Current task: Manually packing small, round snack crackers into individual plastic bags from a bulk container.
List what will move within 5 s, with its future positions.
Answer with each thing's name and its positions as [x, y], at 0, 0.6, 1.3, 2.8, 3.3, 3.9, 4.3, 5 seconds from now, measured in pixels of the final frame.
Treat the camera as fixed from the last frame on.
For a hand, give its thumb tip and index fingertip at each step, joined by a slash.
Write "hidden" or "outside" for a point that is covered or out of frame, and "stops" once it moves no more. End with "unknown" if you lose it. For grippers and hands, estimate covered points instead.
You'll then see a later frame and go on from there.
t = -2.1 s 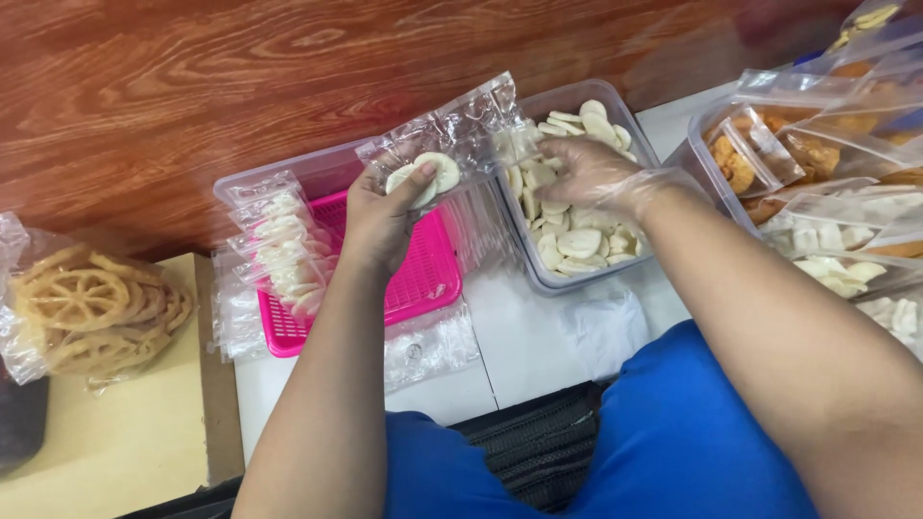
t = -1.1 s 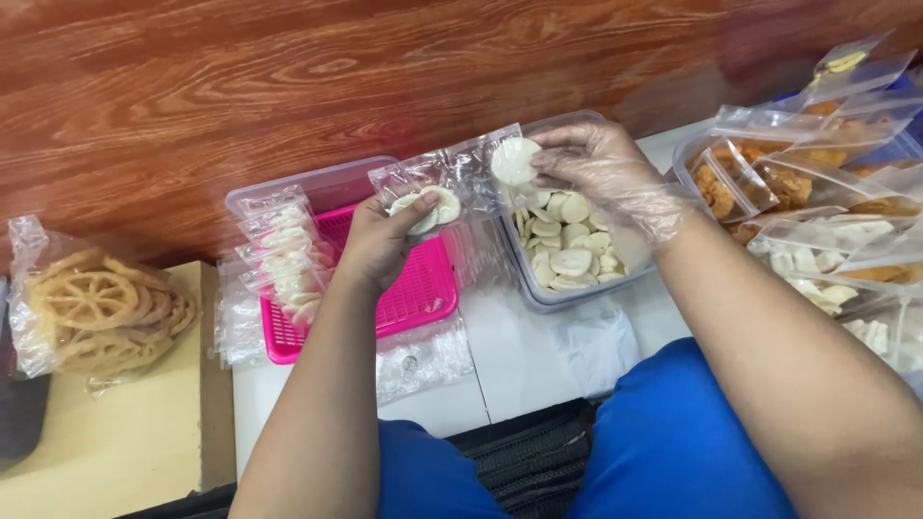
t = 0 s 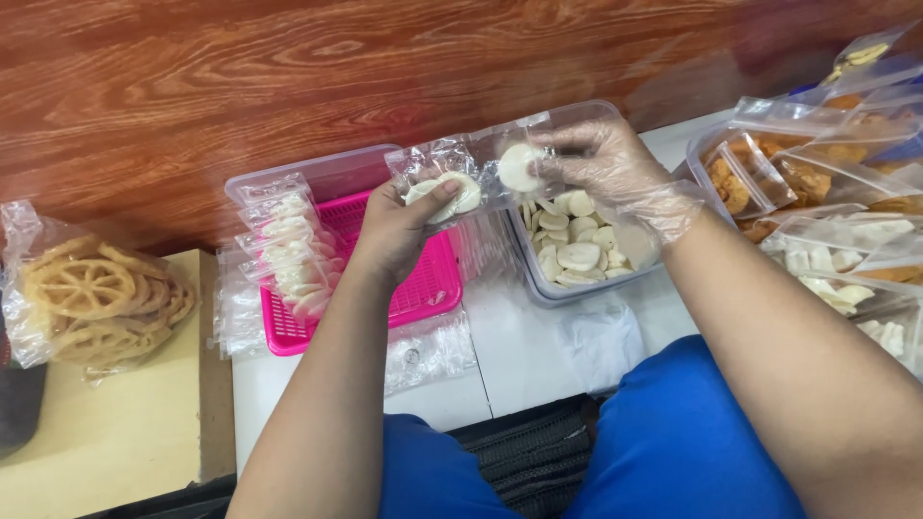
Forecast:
small clear plastic bag of white crackers: [469, 173] [480, 172] [484, 182] [455, 173] [459, 171] [465, 181] [470, 180] [470, 192]
round white cracker: [522, 167] [493, 178] [493, 195] [465, 184] [472, 185] [478, 193] [485, 189] [482, 201]
round white cracker: hidden hidden hidden [554, 172] [543, 134] [524, 159] [501, 160] [487, 174]
left hand: [460, 182]/[449, 176] [467, 185]/[455, 173] [481, 199]/[461, 182] [455, 187]/[427, 167] [458, 190]/[423, 163] [467, 192]/[453, 182] [472, 189]/[461, 179] [462, 203]/[454, 189]
right hand: [530, 166]/[532, 136] [504, 189]/[516, 154] [513, 199]/[512, 166] [558, 176]/[554, 154] [557, 141]/[555, 114] [538, 158]/[546, 128] [512, 167]/[538, 109] [493, 190]/[499, 157]

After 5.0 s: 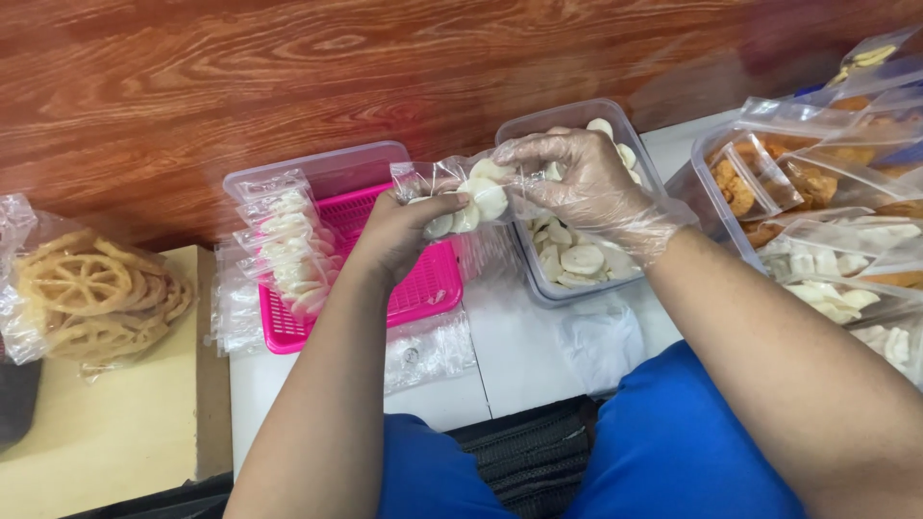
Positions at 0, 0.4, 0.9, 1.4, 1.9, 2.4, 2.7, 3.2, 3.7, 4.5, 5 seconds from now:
left hand: [465, 202]/[456, 187] [471, 197]/[458, 181] [470, 212]/[459, 192] [467, 192]/[428, 167] [467, 183]/[457, 173] [464, 192]/[452, 181] [474, 186]/[459, 170] [468, 192]/[466, 189] [477, 184]/[466, 167] [476, 187]/[481, 179] [487, 191]/[483, 209]
right hand: [496, 190]/[502, 156] [503, 181]/[504, 145] [500, 193]/[491, 150] [502, 171]/[511, 119] [505, 189]/[502, 136] [500, 174]/[502, 127] [500, 177]/[505, 127] [494, 192]/[501, 146] [507, 187]/[508, 142] [509, 194]/[508, 145] [510, 198]/[503, 142]

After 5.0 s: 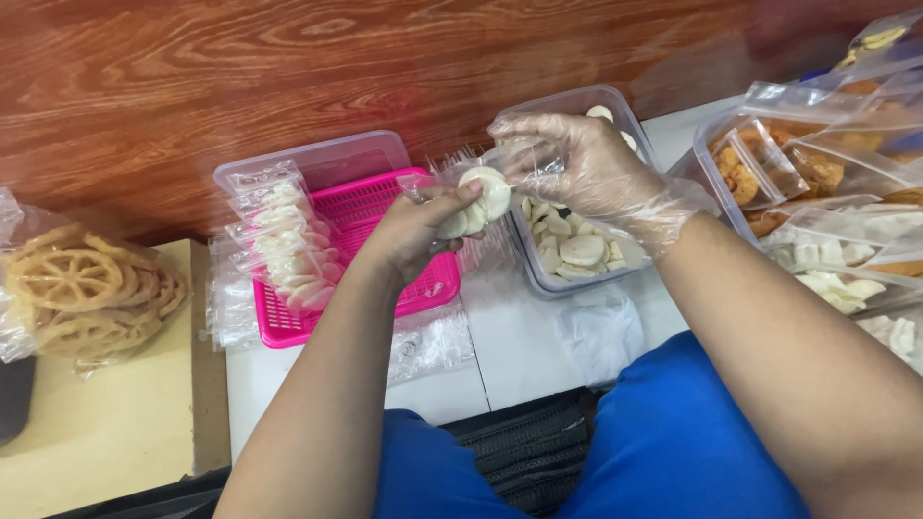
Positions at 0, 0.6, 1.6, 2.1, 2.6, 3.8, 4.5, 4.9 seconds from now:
small clear plastic bag of white crackers: [480, 192] [484, 191] [484, 185] [486, 180] [486, 142] [486, 151] [498, 154] [490, 163]
left hand: [483, 181]/[479, 200] [493, 185]/[484, 197] [498, 189]/[491, 193] [496, 187]/[491, 189] [475, 163]/[476, 162] [480, 165]/[493, 169] [476, 163]/[487, 155] [472, 159]/[489, 167]
right hand: [507, 189]/[499, 130] [503, 187]/[493, 133] [503, 177]/[499, 125] [502, 169]/[490, 124] [502, 184]/[525, 55] [502, 161]/[525, 53] [509, 166]/[528, 54] [502, 179]/[506, 77]

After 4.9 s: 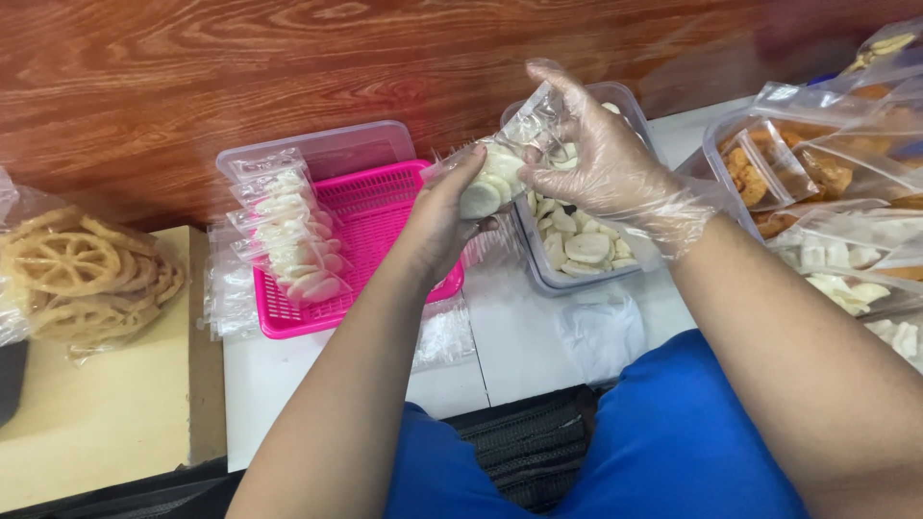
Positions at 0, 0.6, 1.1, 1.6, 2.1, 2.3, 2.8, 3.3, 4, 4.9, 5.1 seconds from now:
small clear plastic bag of white crackers: [505, 156] [513, 148] [506, 156] [509, 168] [505, 171] [504, 170] [515, 167] [513, 179] [524, 178] [524, 211] [531, 216]
left hand: [487, 152]/[502, 161] [489, 151]/[499, 148] [489, 160]/[502, 167] [495, 163]/[506, 181] [498, 170]/[506, 174] [502, 172]/[505, 175] [493, 155]/[516, 167] [497, 194]/[508, 197] [514, 207]/[519, 205] [512, 255]/[528, 249] [527, 265]/[532, 259]
right hand: [517, 172]/[526, 68] [520, 167]/[556, 49] [523, 168]/[533, 56] [526, 176]/[528, 66] [532, 187]/[520, 74] [532, 190]/[521, 73] [521, 169]/[534, 63] [513, 181]/[510, 89] [532, 180]/[526, 75] [526, 218]/[506, 96] [531, 214]/[510, 102]

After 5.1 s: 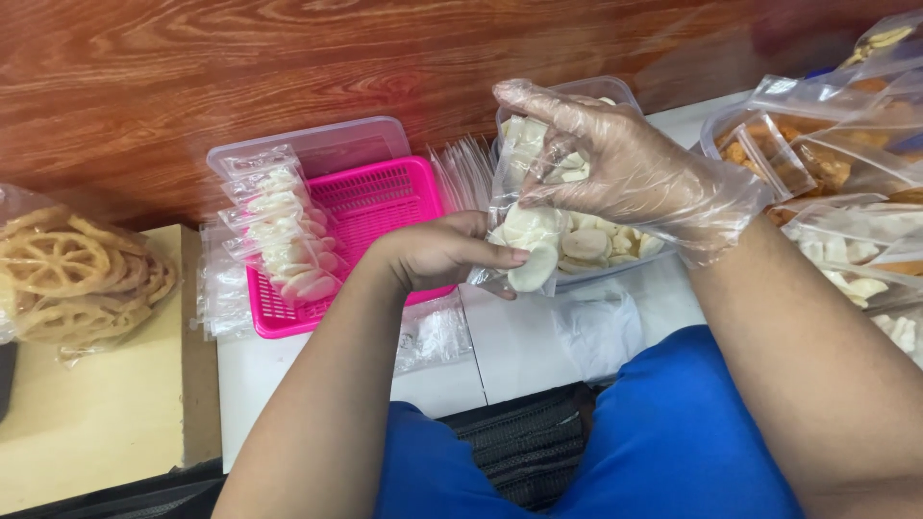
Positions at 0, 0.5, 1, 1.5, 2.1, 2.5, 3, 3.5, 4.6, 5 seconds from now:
small clear plastic bag of white crackers: [525, 213] [531, 191] [515, 168] [490, 175] [504, 176] [501, 178] [497, 163] [496, 170] [486, 174] [489, 167]
left hand: [522, 263]/[527, 257] [525, 247]/[539, 239] [475, 192]/[484, 189] [461, 152]/[455, 139] [472, 142]/[466, 137] [480, 151]/[487, 163] [468, 148]/[492, 166] [474, 165]/[497, 183] [485, 189]/[467, 178] [484, 183]/[482, 180]
right hand: [525, 211]/[503, 96] [529, 186]/[520, 73] [579, 79]/[576, 97] [529, 163]/[521, 154] [514, 191]/[512, 171] [506, 191]/[508, 159] [524, 163]/[523, 149] [528, 164]/[532, 144] [521, 173]/[517, 161] [517, 170]/[526, 156]

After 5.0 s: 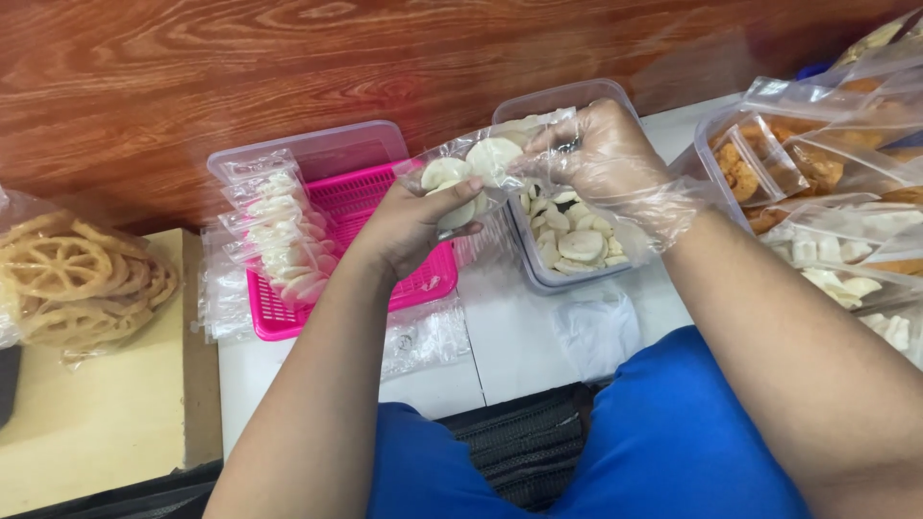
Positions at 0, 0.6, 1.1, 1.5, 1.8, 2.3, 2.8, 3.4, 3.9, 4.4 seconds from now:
small clear plastic bag of white crackers: [483, 170] [482, 168] [481, 169] [482, 169] [485, 156] [475, 148] [472, 151] [492, 194] [499, 201] [497, 216]
left hand: [478, 186]/[477, 183] [485, 190]/[477, 180] [482, 184]/[485, 201] [487, 185]/[487, 185] [490, 177]/[495, 170] [472, 161]/[458, 155] [465, 165]/[448, 163] [479, 215]/[475, 211] [485, 209]/[490, 205] [501, 241]/[508, 223]
right hand: [511, 172]/[519, 158] [516, 176]/[510, 154] [508, 173]/[510, 158] [508, 169]/[510, 152] [545, 107]/[524, 130] [507, 171]/[499, 143] [508, 163]/[504, 141] [534, 183]/[507, 179] [529, 187]/[511, 187] [523, 196]/[507, 200]

